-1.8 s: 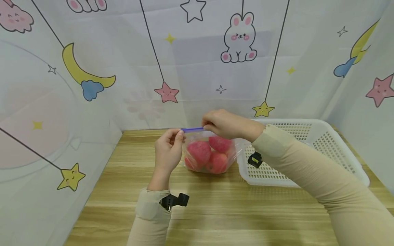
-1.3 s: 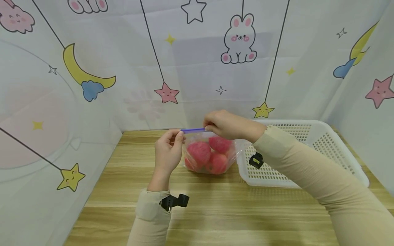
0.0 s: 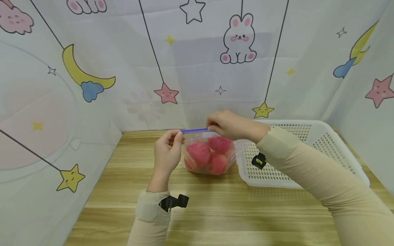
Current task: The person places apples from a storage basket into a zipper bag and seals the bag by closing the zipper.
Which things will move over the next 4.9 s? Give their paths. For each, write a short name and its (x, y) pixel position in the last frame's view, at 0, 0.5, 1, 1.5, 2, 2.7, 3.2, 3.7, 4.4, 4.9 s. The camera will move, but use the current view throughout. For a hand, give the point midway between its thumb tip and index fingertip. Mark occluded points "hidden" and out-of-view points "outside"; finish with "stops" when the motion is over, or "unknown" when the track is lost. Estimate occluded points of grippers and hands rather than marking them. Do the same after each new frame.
right hand: (205, 129) (206, 129) (208, 128) (210, 129) (211, 128) (215, 128) (217, 128) (219, 128) (222, 128) (225, 128)

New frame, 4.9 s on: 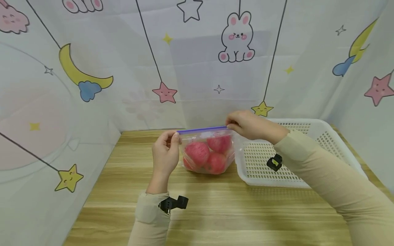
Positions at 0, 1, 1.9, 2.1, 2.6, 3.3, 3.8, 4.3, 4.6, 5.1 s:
right hand: (224, 127) (228, 127) (231, 127) (233, 127) (236, 127) (239, 127) (241, 128) (243, 127) (245, 127) (247, 127)

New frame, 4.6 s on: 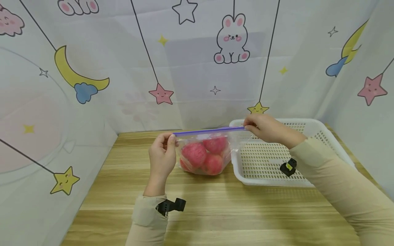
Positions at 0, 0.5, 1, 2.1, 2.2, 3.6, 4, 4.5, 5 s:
right hand: (241, 128) (243, 128) (245, 128) (247, 126) (247, 126) (216, 149) (209, 156) (202, 154) (200, 150)

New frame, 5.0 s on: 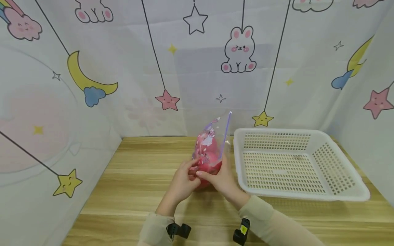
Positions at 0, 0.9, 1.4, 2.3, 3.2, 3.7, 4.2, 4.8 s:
clear zipper bag of red apples: (210, 153) (205, 157) (206, 158) (199, 157) (198, 154) (201, 151) (201, 150) (199, 159)
left hand: (197, 167) (182, 147) (187, 146) (174, 159) (182, 163) (185, 161) (180, 160) (180, 164)
right hand: (204, 158) (206, 158) (203, 163) (209, 159) (198, 175) (199, 175) (203, 169) (207, 171)

